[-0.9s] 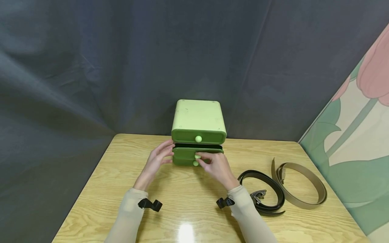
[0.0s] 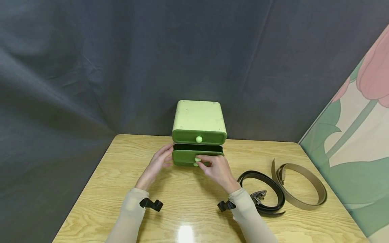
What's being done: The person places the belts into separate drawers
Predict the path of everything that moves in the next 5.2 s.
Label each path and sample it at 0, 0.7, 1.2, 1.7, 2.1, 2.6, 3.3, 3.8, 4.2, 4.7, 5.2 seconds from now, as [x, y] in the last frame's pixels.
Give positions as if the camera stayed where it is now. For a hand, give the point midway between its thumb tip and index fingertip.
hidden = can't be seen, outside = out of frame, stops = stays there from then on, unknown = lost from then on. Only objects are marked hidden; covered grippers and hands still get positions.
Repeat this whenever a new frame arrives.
green drawer with round knob: [198, 156] [197, 157] [198, 158] [197, 158] [197, 159] [197, 160] [197, 161] [197, 162] stops
right hand: [200, 160] [200, 163] [201, 165] [200, 166] [201, 168] [201, 170] [200, 172] [201, 174] [200, 177] [200, 179] [199, 182]

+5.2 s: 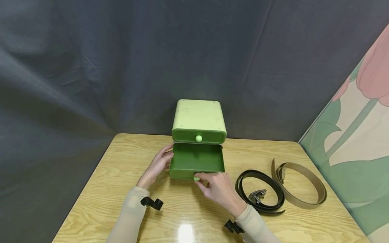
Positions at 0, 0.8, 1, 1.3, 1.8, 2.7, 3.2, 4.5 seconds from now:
right hand: [199, 181] [209, 187] [215, 189] [223, 192] [238, 190] [261, 191] [250, 189] [247, 191]

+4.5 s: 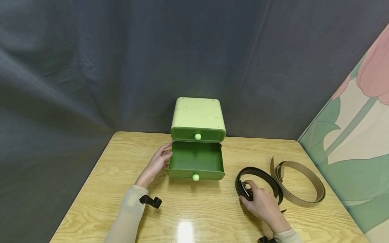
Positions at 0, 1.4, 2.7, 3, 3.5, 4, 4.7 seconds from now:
coiled black belt: [259, 188] [256, 183] [253, 175] [252, 174] [253, 172] [252, 170] [248, 168]
right hand: [246, 190] [249, 186] [252, 180] [252, 180] [254, 179] [253, 178] [251, 177]

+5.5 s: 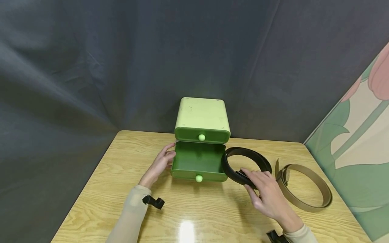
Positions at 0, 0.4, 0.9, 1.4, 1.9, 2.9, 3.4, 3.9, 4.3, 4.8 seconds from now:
coiled black belt: [247, 168] [242, 167] [237, 166] [228, 163] [218, 164] [205, 163] [201, 161] [198, 160] [197, 158] [194, 159]
right hand: [248, 177] [243, 178] [237, 176] [228, 175] [220, 177] [208, 172] [203, 171] [198, 169] [198, 166] [193, 166]

